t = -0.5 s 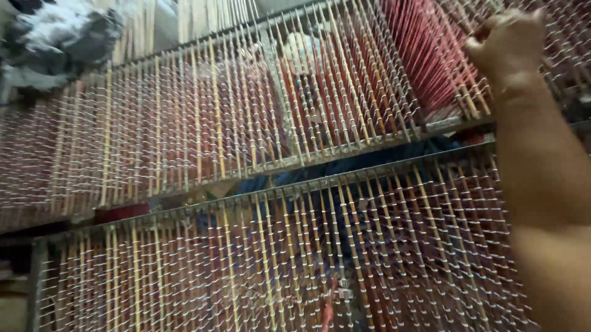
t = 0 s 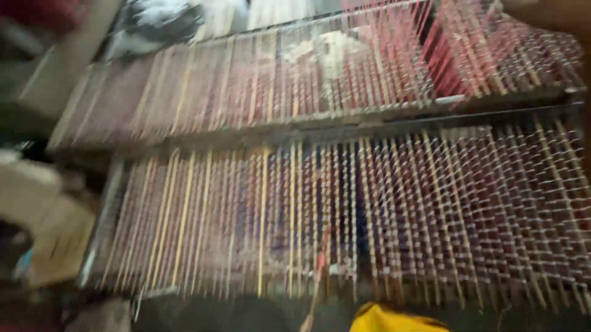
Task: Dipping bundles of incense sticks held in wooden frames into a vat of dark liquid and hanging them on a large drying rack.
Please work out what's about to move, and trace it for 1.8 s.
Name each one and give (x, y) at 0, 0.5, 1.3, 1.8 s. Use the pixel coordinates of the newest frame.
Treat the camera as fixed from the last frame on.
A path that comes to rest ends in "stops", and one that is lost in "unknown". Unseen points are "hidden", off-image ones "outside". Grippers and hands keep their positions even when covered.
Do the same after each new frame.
bundle of wooden rods with hanging red strands: (417, 101) (330, 185) outside outside

